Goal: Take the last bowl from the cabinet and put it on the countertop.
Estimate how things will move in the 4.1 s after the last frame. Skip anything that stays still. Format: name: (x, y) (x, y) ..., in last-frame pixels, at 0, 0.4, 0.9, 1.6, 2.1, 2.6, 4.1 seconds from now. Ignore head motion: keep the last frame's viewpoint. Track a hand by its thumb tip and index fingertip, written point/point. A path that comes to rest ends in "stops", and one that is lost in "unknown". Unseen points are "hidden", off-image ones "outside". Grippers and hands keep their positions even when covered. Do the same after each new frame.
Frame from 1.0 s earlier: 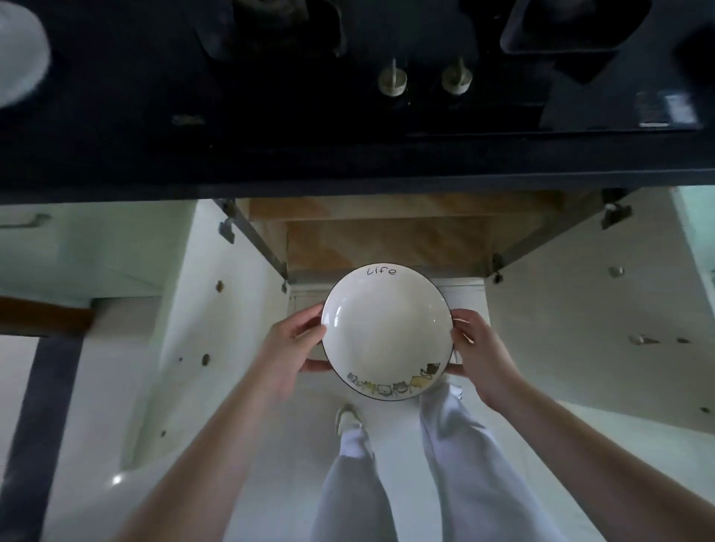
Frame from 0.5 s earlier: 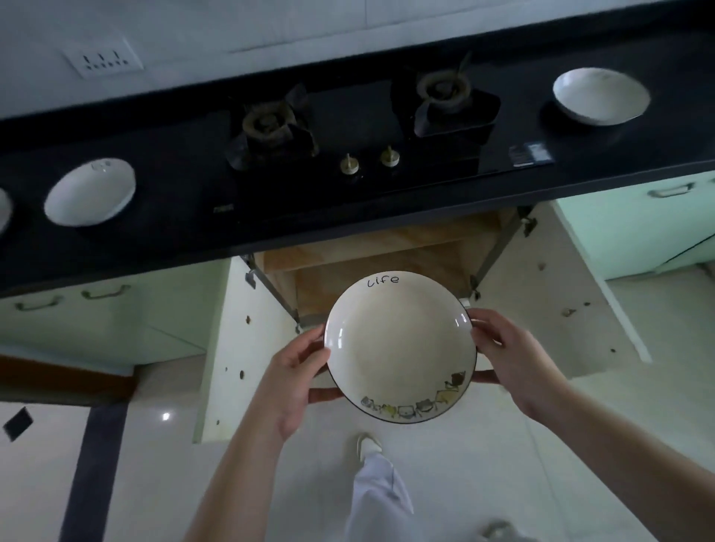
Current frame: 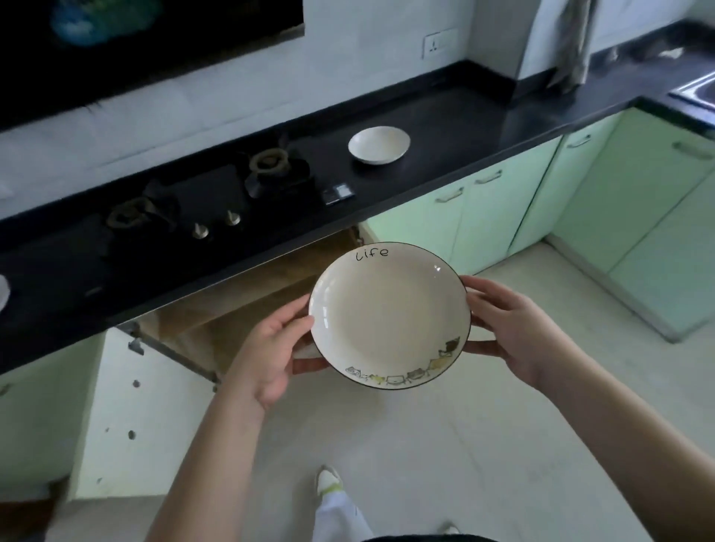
white bowl with "Life" lettering and cartoon cats: (389, 315) (477, 266) (544, 205) (650, 113) (527, 74) (495, 84) (469, 111)
left hand: (313, 320)/(322, 296) (391, 260)/(402, 238) (462, 189)/(476, 171) (575, 108)/(584, 95) (478, 77)/(483, 69) (459, 90)/(461, 80) (444, 122)/(441, 111)
right hand: (465, 293)/(450, 281) (575, 254)/(559, 241) (645, 204)/(627, 191) outside (579, 60)/(570, 53) (531, 72)/(522, 69) (492, 103)/(487, 97)

